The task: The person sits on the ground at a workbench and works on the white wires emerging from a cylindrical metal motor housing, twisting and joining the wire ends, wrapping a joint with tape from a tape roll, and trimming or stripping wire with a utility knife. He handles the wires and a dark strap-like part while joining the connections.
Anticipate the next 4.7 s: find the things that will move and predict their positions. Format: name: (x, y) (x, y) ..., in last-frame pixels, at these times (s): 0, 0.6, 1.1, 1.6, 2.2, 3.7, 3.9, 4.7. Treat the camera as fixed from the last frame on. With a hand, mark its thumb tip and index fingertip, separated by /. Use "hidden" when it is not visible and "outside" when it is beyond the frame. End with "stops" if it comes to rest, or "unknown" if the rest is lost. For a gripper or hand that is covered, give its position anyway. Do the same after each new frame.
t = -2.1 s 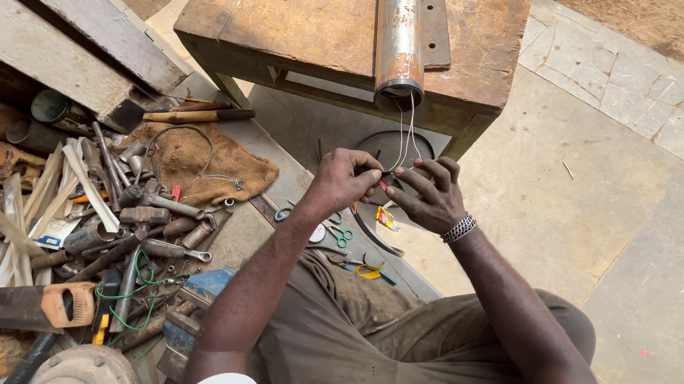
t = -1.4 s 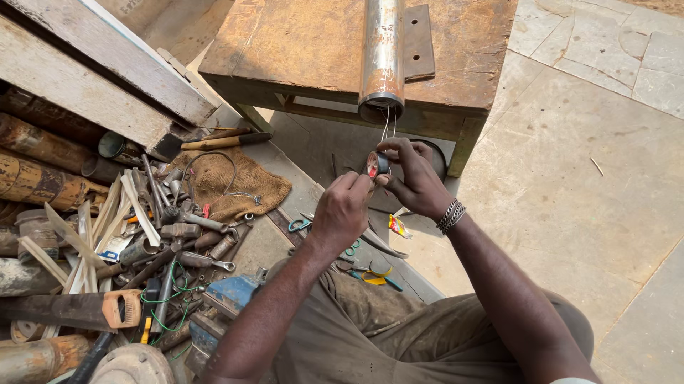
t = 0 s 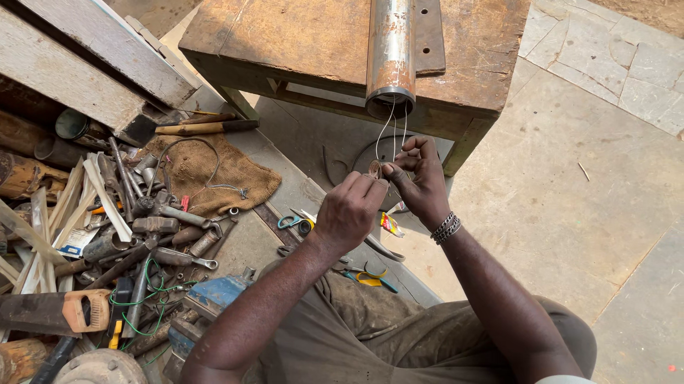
black tape roll with red core: (377, 170) (388, 185) (381, 161) (389, 183) (380, 175) (392, 189) (367, 169) (390, 202)
white motor wires: (392, 128) (401, 144) (394, 126) (403, 144) (399, 129) (403, 139) (396, 123) (406, 144)
flat black cable: (383, 247) (376, 245) (376, 249) (378, 248) (372, 249) (378, 251) (372, 250) (400, 249)
left hand: (371, 194)/(378, 185) (375, 174)/(375, 170) (377, 188)/(380, 183) (380, 177)/(379, 174) (378, 194)/(377, 178) (376, 188)/(376, 187) (369, 187)/(365, 187) (380, 194)/(380, 192)
right hand: (387, 167)/(407, 150) (386, 196)/(412, 182) (397, 153)/(418, 132) (388, 193)/(415, 181) (388, 158)/(408, 141) (402, 202)/(426, 177) (375, 158)/(396, 135) (390, 203)/(383, 189)

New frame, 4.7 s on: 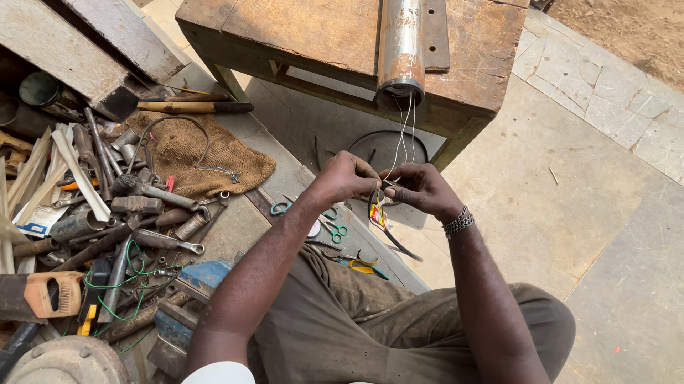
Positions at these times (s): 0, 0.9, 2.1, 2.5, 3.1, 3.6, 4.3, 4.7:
black tape roll with red core: (388, 192) (461, 122) (472, 87) (472, 87) (472, 87) (472, 87) (415, 179) (393, 204)
flat black cable: (393, 239) (399, 228) (377, 253) (375, 236) (372, 235) (367, 242) (378, 244) (384, 244)
left hand: (376, 184)/(375, 183) (369, 161)/(369, 163) (368, 183)/(369, 194) (368, 188)/(370, 180) (357, 191)/(360, 185) (350, 196)/(351, 187) (366, 207)/(372, 198) (382, 207)/(379, 195)
right hand: (388, 192)/(381, 179) (430, 116)/(454, 97) (377, 189)/(376, 180) (382, 182)/(383, 175) (394, 180)/(395, 170) (455, 121)/(458, 99) (404, 192)/(409, 165) (387, 220)/(389, 188)

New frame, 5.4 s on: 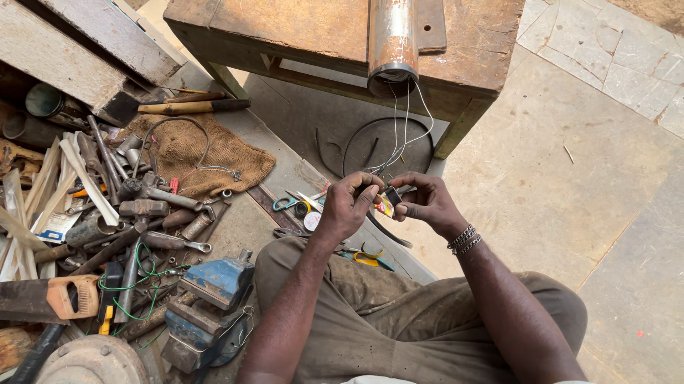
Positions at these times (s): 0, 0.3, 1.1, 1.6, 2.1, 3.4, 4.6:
black tape roll with red core: (392, 197) (412, 176) (388, 178) (392, 186) (393, 185) (394, 153) (396, 156)
white motor wires: (406, 130) (407, 130) (408, 125) (410, 130) (411, 129) (411, 116) (406, 117)
left hand: (374, 188)/(378, 184) (378, 193)/(384, 186) (381, 180)/(376, 170) (384, 180)/(387, 171) (389, 173)/(385, 174) (392, 175)/(381, 177) (398, 188)/(397, 176)
right hand: (397, 206)/(390, 182) (426, 181)/(408, 156) (391, 189)/(392, 165) (395, 191)/(394, 166) (393, 194)/(393, 170) (398, 170)/(415, 149) (398, 160)/(425, 134)

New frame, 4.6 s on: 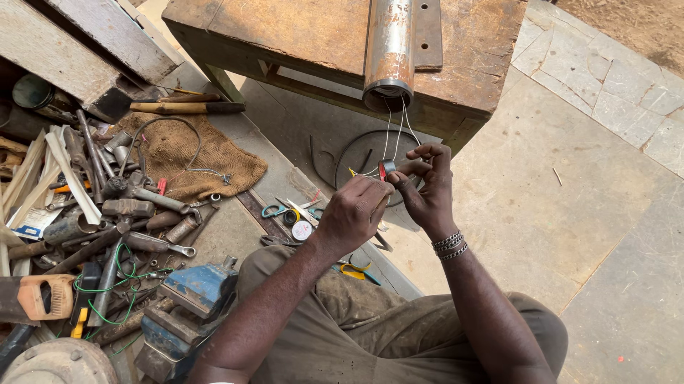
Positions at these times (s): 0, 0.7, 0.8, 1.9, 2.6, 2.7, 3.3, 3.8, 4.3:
black tape roll with red core: (387, 171) (391, 176) (390, 182) (378, 172) (382, 206) (379, 200) (378, 172) (379, 195) (376, 181)
flat black cable: (382, 240) (378, 229) (380, 230) (370, 236) (365, 234) (365, 234) (372, 240) (361, 232) (361, 234)
left hand: (387, 203)/(387, 190) (377, 177)/(379, 171) (379, 176)/(381, 171) (368, 198)/(380, 187) (370, 191)/(376, 190) (369, 184)/(375, 182) (374, 197)/(375, 189) (366, 179)/(372, 179) (363, 173)/(364, 176)
right hand: (389, 175)/(417, 150) (388, 190)/(422, 170) (386, 192)/(419, 171) (387, 189)/(386, 181) (386, 197)/(381, 178) (386, 200)/(381, 182) (384, 181)/(381, 158) (392, 198)/(380, 173) (385, 193)/(385, 176)

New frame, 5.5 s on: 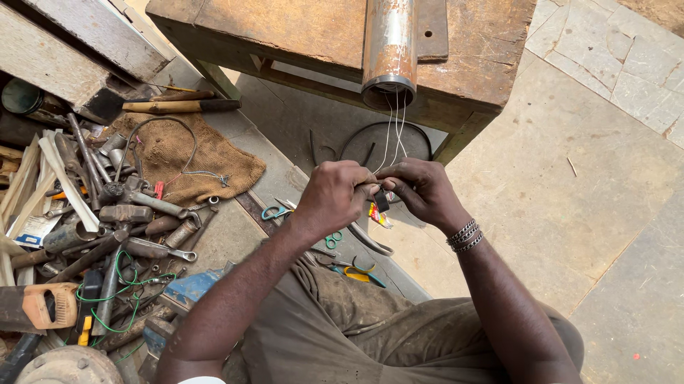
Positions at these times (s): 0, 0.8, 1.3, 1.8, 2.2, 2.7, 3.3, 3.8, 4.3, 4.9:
black tape roll with red core: (382, 201) (391, 161) (383, 196) (405, 175) (396, 178) (389, 180) (405, 159) (386, 181) (410, 164) (386, 179)
white motor wires: (397, 133) (403, 121) (403, 126) (404, 123) (402, 127) (405, 124) (404, 121) (403, 125) (405, 120) (403, 129)
left hand: (375, 186)/(375, 182) (370, 194)/(370, 194) (374, 182)/(372, 178) (381, 177)/(382, 173) (387, 195)/(389, 184) (379, 168)/(386, 170) (379, 191)/(383, 190) (373, 164)/(374, 159) (376, 180)/(378, 174) (383, 166)/(381, 161)
right hand: (386, 181)/(380, 176) (387, 179)/(400, 144) (392, 191)/(382, 169) (386, 189)/(412, 158) (394, 178)/(393, 166) (385, 202)/(385, 181) (408, 160)/(419, 143) (390, 212)/(400, 171) (394, 181)/(425, 147) (401, 195)/(408, 155)

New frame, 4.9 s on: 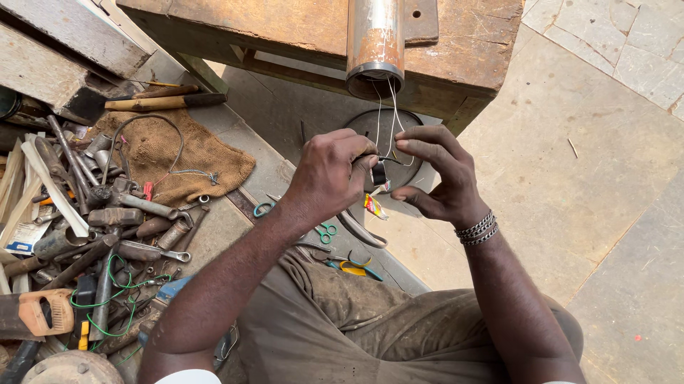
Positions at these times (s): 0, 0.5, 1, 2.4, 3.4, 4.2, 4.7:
black tape roll with red core: (377, 173) (398, 164) (393, 150) (388, 157) (383, 189) (384, 183) (398, 163)
left hand: (373, 159)/(371, 154) (372, 158)/(369, 156) (384, 182)/(390, 171) (379, 173)/(390, 159) (369, 166)/(372, 161) stops
right hand: (392, 189)/(398, 147) (382, 180)/(412, 151) (400, 148)/(397, 140) (398, 149)/(391, 147) (374, 185)/(383, 172) (386, 195)/(381, 158) (378, 184)/(412, 147)

